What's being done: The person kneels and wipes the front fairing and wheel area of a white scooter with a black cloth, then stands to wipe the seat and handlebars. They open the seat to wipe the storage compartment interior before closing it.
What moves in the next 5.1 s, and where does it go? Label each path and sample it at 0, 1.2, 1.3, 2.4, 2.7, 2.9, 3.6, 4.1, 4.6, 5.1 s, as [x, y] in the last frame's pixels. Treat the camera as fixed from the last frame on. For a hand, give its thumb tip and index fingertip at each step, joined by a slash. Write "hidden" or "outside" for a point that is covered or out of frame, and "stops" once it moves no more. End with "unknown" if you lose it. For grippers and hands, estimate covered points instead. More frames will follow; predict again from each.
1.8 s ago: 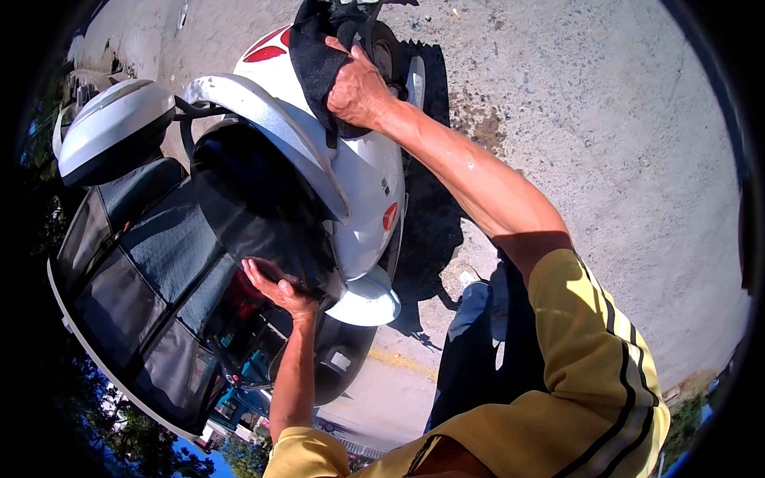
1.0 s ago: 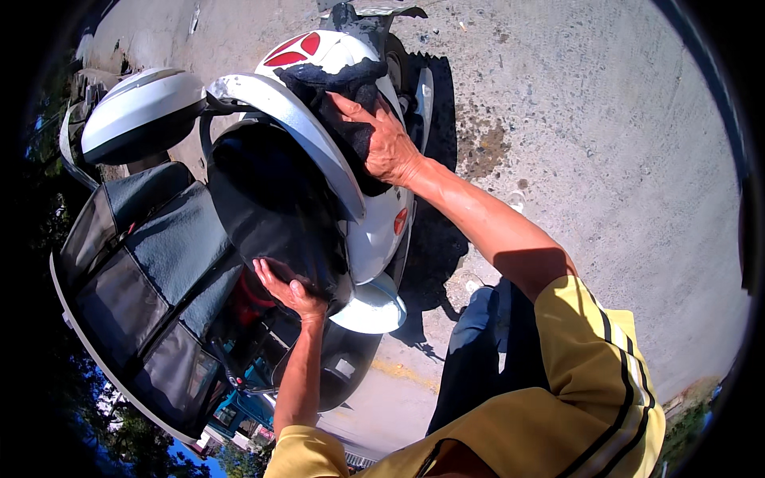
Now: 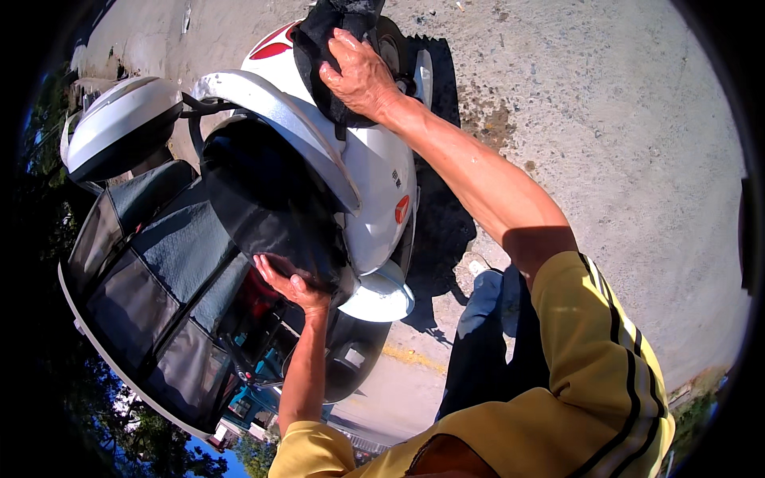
black cloth: [325, 50] [307, 85] [318, 89] [355, 79] [389, 206] [365, 239] [380, 248] [341, 293] [316, 362] [346, 323]
left hand: [295, 276]/[259, 257] [287, 278]/[255, 254] [287, 279]/[255, 254] [262, 282]/[241, 256] [268, 266]/[243, 244] [267, 264]/[243, 244] [282, 255]/[254, 239] [308, 248]/[282, 239] [341, 341]/[335, 316] [381, 284]/[372, 284]
right hand: [322, 73]/[322, 47] [312, 100]/[306, 68] [320, 111]/[316, 76] [362, 99]/[363, 78] [358, 232]/[366, 205] [341, 275]/[339, 256] [363, 258]/[358, 245] [373, 272]/[360, 259] [346, 322]/[342, 314] [362, 307]/[348, 300]

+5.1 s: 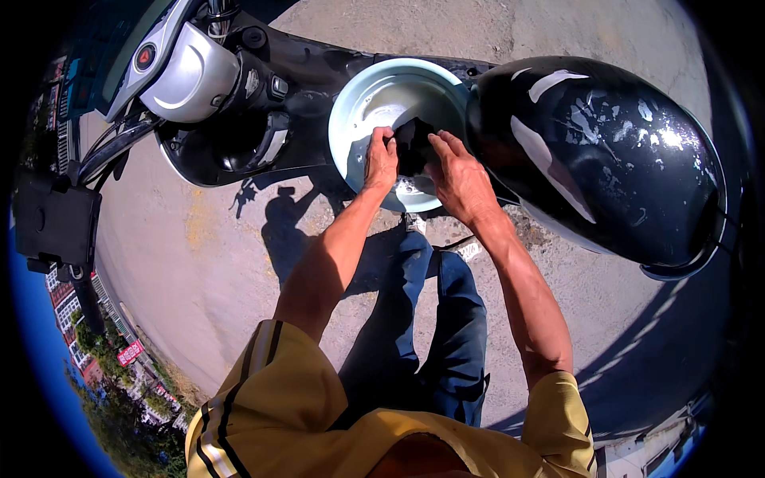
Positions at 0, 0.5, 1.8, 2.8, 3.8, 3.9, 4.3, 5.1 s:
black cloth: [414, 146] [412, 139] [416, 111] stops
bunch of keys with black fob and blue tag: hidden hidden hidden [295, 145] [367, 140] [361, 143] [354, 132] [389, 83]
left hand: [396, 146]/[389, 130] [399, 126]/[399, 134] [283, 131]/[279, 131] [261, 148]/[279, 135] [318, 182]/[307, 145] [352, 215]/[334, 162] [331, 178]/[318, 143] [231, 205]/[208, 170]
right hand: [433, 165]/[435, 135] [536, 46]/[543, 26] [528, 61]/[530, 52] [517, 61]/[517, 49] [369, 150]/[367, 132] [370, 142]/[366, 123] [362, 151]/[371, 126] [293, 48]/[304, 45]

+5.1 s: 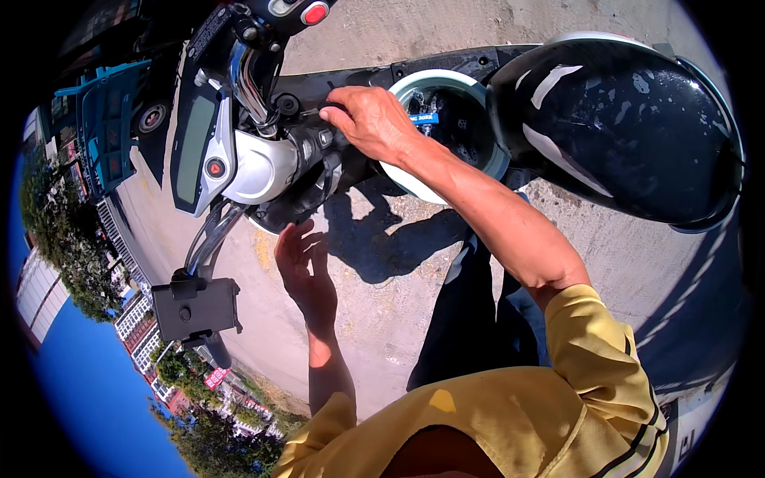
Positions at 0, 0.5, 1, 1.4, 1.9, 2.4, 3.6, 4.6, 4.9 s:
bunch of keys with black fob and blue tag: [412, 119] [375, 84] hidden hidden hidden hidden hidden [410, 129] [411, 136]
left hand: [320, 244]/[294, 224] [338, 309]/[327, 297] [340, 314]/[331, 301] [371, 315]/[367, 303] [368, 320]/[362, 308] [347, 327]/[338, 314] [280, 291]/[238, 276] [387, 149]/[381, 120] [381, 163]/[371, 148]
right hand: [327, 115]/[333, 106] [315, 102]/[301, 100] [285, 105]/[301, 106] [292, 112]/[295, 116] [295, 115]/[297, 119] [307, 104]/[307, 109] [302, 113]/[296, 110] [432, 90]/[424, 98] [437, 91]/[419, 97]

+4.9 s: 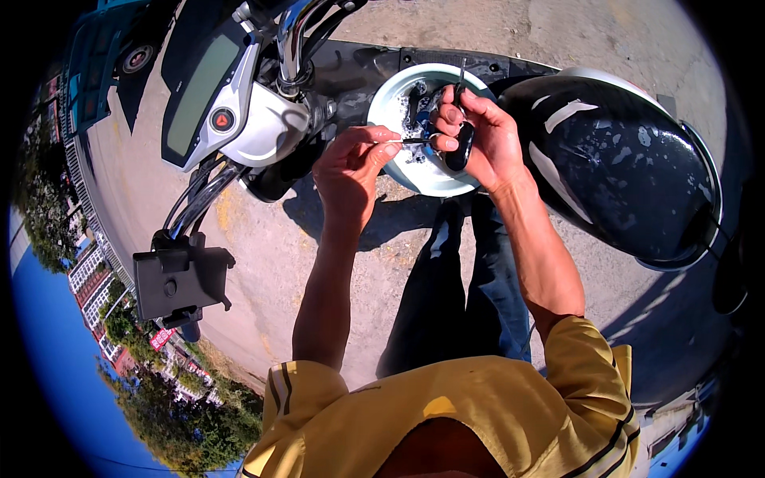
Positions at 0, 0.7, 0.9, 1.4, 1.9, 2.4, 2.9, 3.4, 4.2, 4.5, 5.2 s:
bunch of keys with black fob and blue tag: [445, 134] [356, 69] [330, 57] [305, 66] [297, 64] [321, 66] [321, 68] [321, 68] hidden hidden hidden
black hinged scooter seat: [607, 165] [607, 165] [607, 165] [607, 165] [607, 165] [607, 165] [607, 155] [657, 191] [554, 314] [430, 102] [467, 139]
left hand: [392, 148]/[386, 131] [286, 234]/[277, 215] [241, 290]/[221, 284] [226, 279]/[196, 270] [225, 317]/[194, 313] [255, 304]/[233, 287] [313, 277]/[302, 256] [344, 288]/[333, 263] [431, 226]/[425, 185] [421, 217]/[394, 178] [426, 131]/[412, 125]
right hand: [466, 93]/[448, 94] [353, 76]/[353, 69] [330, 66]/[330, 61] [308, 70]/[306, 66] [296, 64]/[301, 65] [321, 78]/[327, 65] [681, 229]/[669, 230] [702, 297]/[704, 270] [418, 352]/[516, 328] [544, 289]/[568, 269] [521, 312]/[523, 305]

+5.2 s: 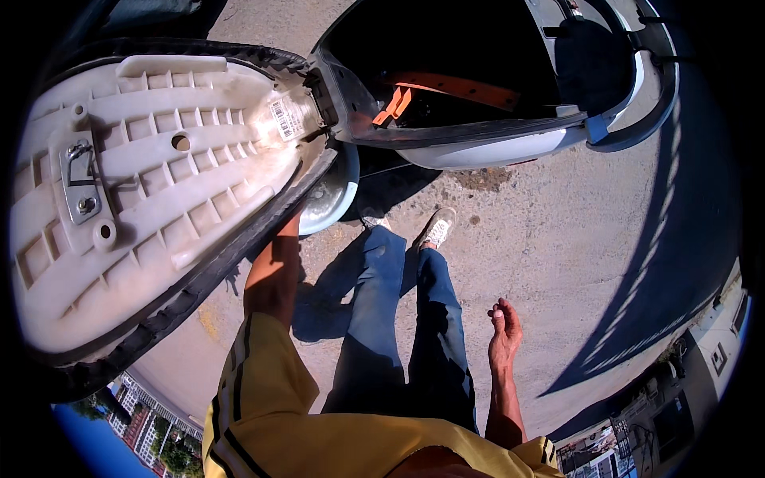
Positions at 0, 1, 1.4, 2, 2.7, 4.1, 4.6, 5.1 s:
black cloth: hidden [183, 298] hidden [176, 312] [331, 157] [212, 43] hidden [153, 200]
black hinged scooter seat: [161, 197] [161, 197] [161, 197] [161, 197] [193, 85] [192, 189] [200, 170] [190, 183]
left hand: [303, 167]/[294, 170] [157, 287]/[159, 256] unknown
right hand: [499, 310]/[500, 300] [418, 338]/[432, 280] [153, 477]/[92, 365] [199, 259]/[211, 217] [331, 150]/[328, 143] [211, 44]/[225, 45] [46, 227]/[45, 193] [185, 206]/[165, 175]

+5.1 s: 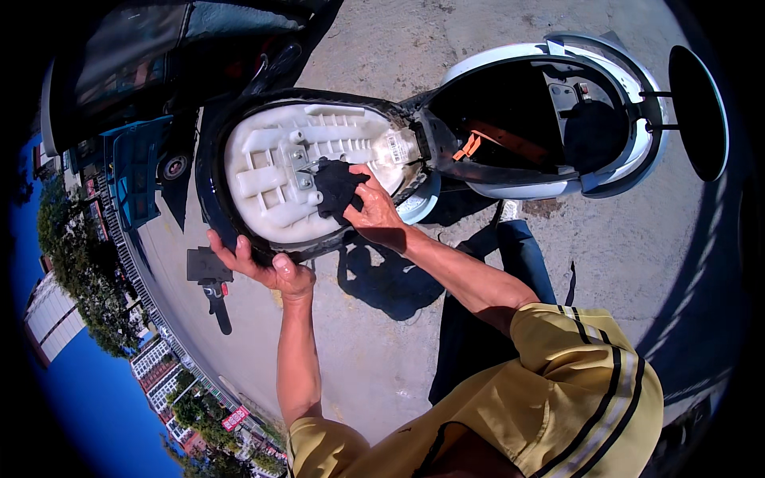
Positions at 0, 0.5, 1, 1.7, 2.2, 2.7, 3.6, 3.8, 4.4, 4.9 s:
black cloth: [337, 188] [387, 145] [253, 130] [264, 209] [318, 100] [354, 114] [377, 169] [368, 145] [378, 123] [384, 170]
left hand: [279, 255]/[236, 230] [280, 248]/[237, 227] [282, 245]/[241, 221] [272, 270]/[225, 216] [280, 251]/[225, 214] [273, 260]/[213, 231] [276, 251]/[213, 231] [272, 251]/[210, 228] [269, 254]/[207, 228] [276, 256]/[213, 230]
right hand: [344, 193]/[333, 174] [382, 138]/[383, 137] [268, 138]/[260, 118] [280, 214]/[266, 191] [314, 97]/[321, 99] [361, 120]/[356, 98] [378, 179]/[376, 167] [373, 159]/[364, 135] [378, 127]/[370, 114] [395, 180]/[396, 160]

